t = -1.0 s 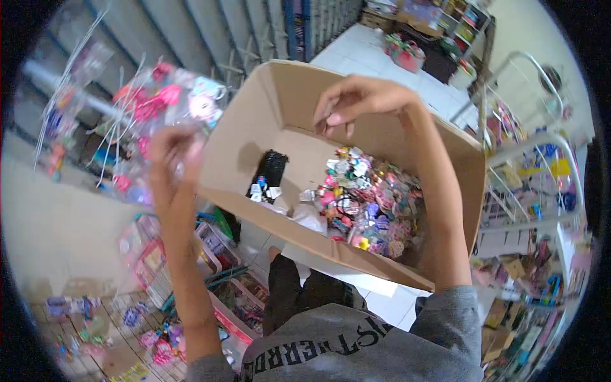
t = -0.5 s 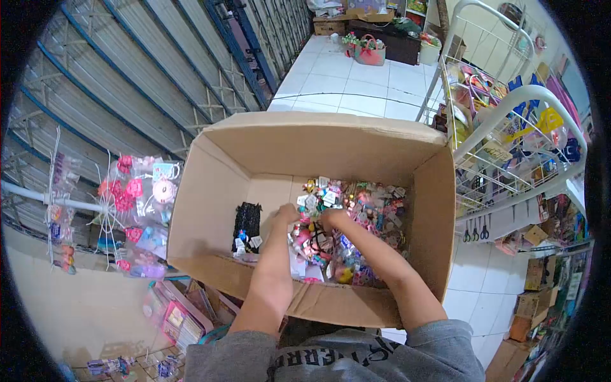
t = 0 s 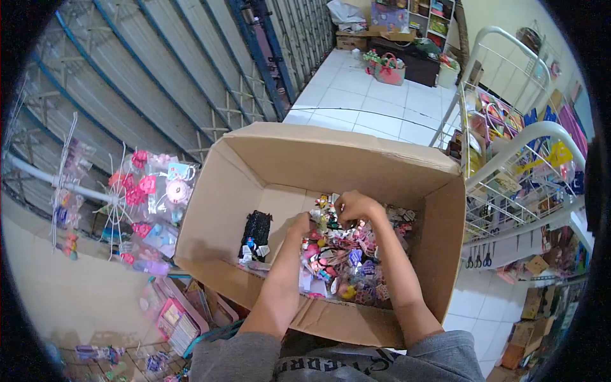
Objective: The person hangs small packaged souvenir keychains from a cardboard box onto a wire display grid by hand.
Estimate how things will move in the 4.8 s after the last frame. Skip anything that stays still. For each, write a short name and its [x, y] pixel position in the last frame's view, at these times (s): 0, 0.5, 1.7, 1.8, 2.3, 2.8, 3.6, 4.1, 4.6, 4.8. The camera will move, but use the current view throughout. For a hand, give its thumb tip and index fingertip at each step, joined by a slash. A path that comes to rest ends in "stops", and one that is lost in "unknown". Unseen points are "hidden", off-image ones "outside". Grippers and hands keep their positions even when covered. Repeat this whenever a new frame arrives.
black cord loop with teal bead: [341, 215] [323, 196] [141, 293] [86, 337] hidden hidden hidden hidden hidden hidden
yellow and pink charm keychain with white tag: hidden hidden [231, 231] [183, 263] outside outside outside outside outside outside
left hand: [313, 224]/[311, 221] [304, 220]/[304, 214] [231, 254]/[224, 235] [194, 283]/[185, 267] outside outside outside outside outside outside
right hand: [342, 222]/[341, 216] [337, 187]/[324, 174] [156, 239]/[124, 181] [76, 281]/[57, 235] unknown

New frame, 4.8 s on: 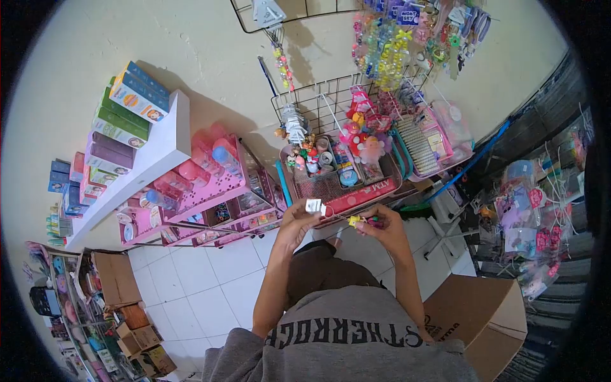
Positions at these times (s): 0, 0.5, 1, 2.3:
yellow and pink charm keychain with white tag: [351, 220] [327, 188] [316, 175] hidden
left hand: [318, 213]/[317, 200] [303, 162]/[297, 156] [296, 149]/[291, 144] [446, 336]/[448, 333]
right hand: [360, 224]/[364, 217] [335, 196]/[339, 192] [323, 183]/[325, 176] [415, 361]/[422, 355]

